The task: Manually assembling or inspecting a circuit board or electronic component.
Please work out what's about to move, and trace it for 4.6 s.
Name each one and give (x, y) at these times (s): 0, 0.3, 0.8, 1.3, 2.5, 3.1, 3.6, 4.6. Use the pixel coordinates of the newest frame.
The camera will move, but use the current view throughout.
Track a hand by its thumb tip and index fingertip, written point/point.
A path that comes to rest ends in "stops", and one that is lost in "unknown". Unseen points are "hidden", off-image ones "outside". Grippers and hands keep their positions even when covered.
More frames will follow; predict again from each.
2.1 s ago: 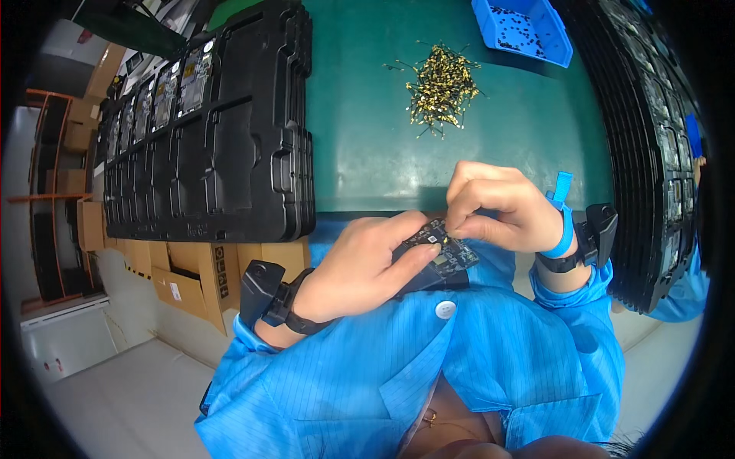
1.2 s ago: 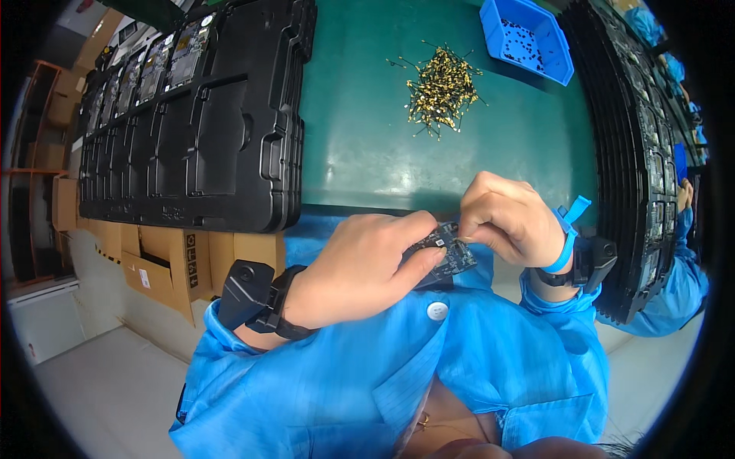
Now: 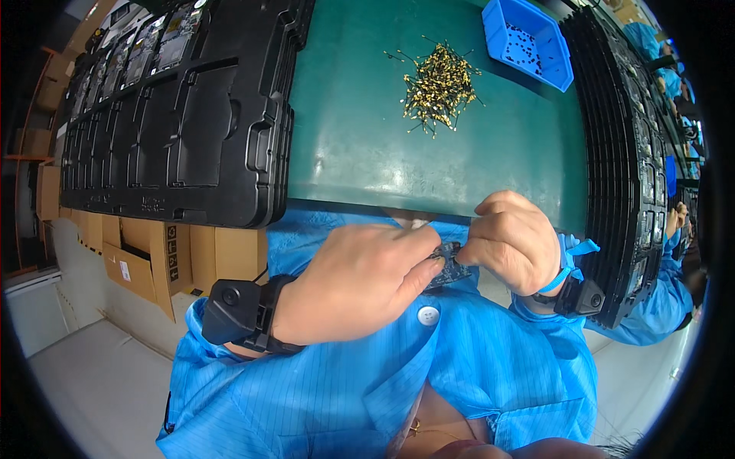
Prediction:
right hand: (475, 273)/(461, 248) (477, 277)/(463, 250) (477, 279)/(465, 253) (452, 273)/(465, 257) (466, 282)/(465, 259) (464, 280)/(465, 259) (465, 276)/(465, 258) (461, 274)/(466, 263)

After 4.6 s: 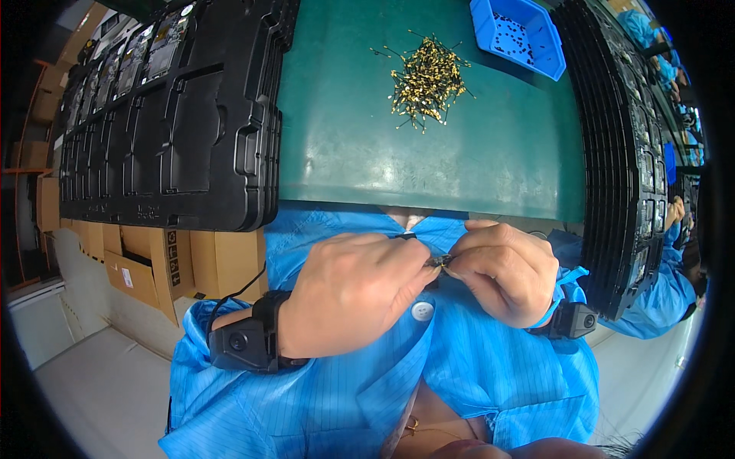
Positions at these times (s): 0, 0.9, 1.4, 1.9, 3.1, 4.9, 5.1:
short black wire with gold connectors: (442, 265) (442, 270) (441, 270) (440, 275) hidden (439, 280) (439, 281)

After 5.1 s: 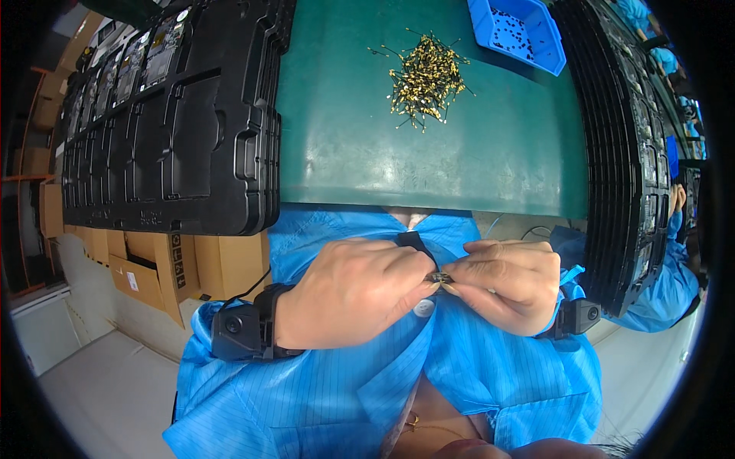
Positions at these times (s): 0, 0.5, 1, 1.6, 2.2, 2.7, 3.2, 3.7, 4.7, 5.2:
dark circuit board: (434, 278) (435, 280) (433, 279) (400, 255) (417, 279) (415, 285) (413, 289) (361, 249) (330, 277) (332, 274)
short black wire with gold connectors: (441, 281) (441, 280) (441, 278) (432, 254) (419, 224) (420, 234) (415, 239) hidden hidden hidden
left hand: (428, 292)/(416, 276) (426, 289)/(414, 278) (427, 290)/(416, 276) (384, 207)/(381, 212) (425, 236)/(402, 238) (422, 251)/(406, 248) (420, 251)/(392, 260) (338, 172)/(362, 183) (367, 231)/(400, 240) (367, 227)/(401, 242)

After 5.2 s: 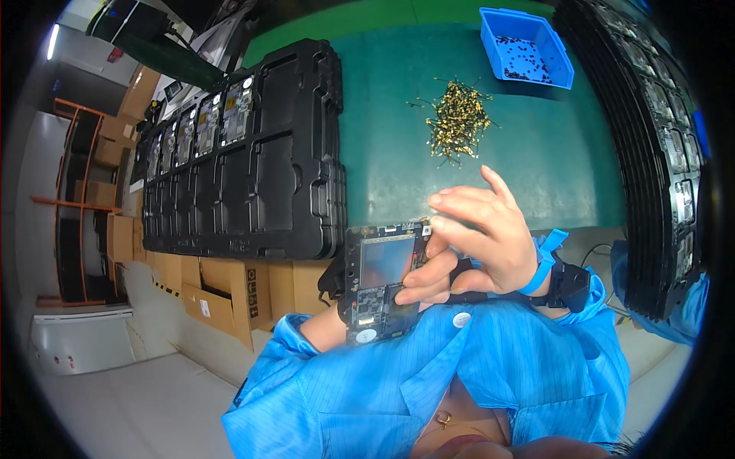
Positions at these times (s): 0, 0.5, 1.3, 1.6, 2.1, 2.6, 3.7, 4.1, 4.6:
dark circuit board: (382, 281) (384, 283) (441, 260) (442, 260) (413, 286) (376, 275) (383, 12) (413, 2) (452, 2)
left hand: (408, 245)/(435, 256) (398, 239)/(429, 250) (423, 214)/(415, 221) (425, 218)/(418, 223) (382, 195)/(398, 210) (393, 228)/(420, 236) (284, 225)/(309, 194) (244, 244)/(261, 219) (254, 115)/(229, 117)
right hand: (444, 291)/(427, 223) (447, 287)/(421, 219) (444, 261)/(431, 211) (447, 259)/(434, 217) (461, 263)/(444, 188) (435, 266)/(417, 209) (419, 36)/(424, 47) (422, 10)/(422, 8) (417, 223)/(374, 150)

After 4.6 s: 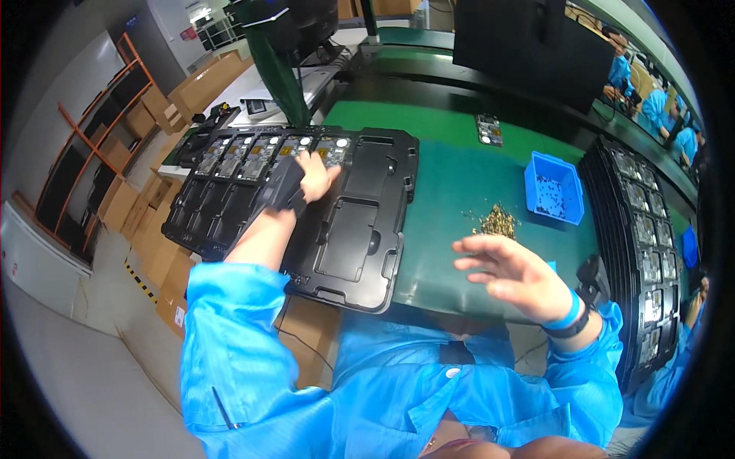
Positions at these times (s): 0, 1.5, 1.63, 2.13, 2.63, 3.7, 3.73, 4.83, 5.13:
dark circuit board: (330, 155) (477, 302) (479, 299) (472, 310) (497, 286) (455, 312) (457, 313) stops
short black wire with gold connectors: hidden hidden hidden hidden hidden hidden hidden (494, 253) (493, 269)
left hand: (335, 170)/(311, 159) (475, 340)/(463, 265) (480, 351)/(467, 264) (462, 335)/(479, 309) (468, 336)/(472, 314) (463, 300)/(457, 282) (466, 301)/(457, 281) (477, 310)/(466, 298) (474, 298)/(467, 276)
right hand: (488, 289)/(466, 239) (478, 302)/(470, 291) (479, 300)/(477, 277) (489, 290)/(473, 286) (522, 269)/(510, 256) (481, 330)/(477, 307) (482, 323)/(482, 300) (501, 251)/(504, 250) (500, 272)/(501, 268)

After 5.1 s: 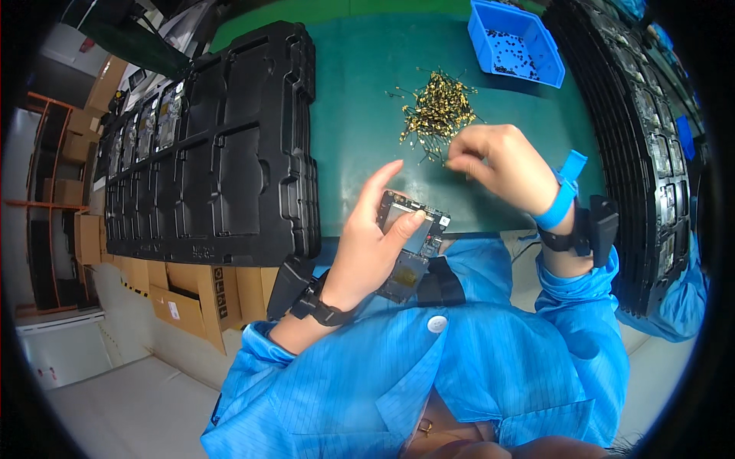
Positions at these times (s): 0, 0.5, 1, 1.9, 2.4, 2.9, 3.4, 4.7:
dark circuit board: (408, 246) (419, 262) (421, 268) (418, 262) (416, 265) (414, 264) (415, 263) (416, 256)
short black wire with gold connectors: (446, 163) (441, 232) (444, 232) (444, 240) (444, 244) (444, 242) (444, 244) (449, 253)
left hand: (425, 214)/(409, 182) (429, 240)/(435, 227) (432, 240)/(438, 232) (430, 258)/(414, 213) (433, 263)/(418, 237) (435, 261)/(422, 239) stops
right hand: (457, 166)/(458, 159) (463, 228)/(467, 218) (457, 230)/(450, 219) (446, 246)/(450, 241) (449, 249)/(452, 244) (449, 248)/(452, 244) (449, 250)/(453, 243) (451, 255)/(457, 249)

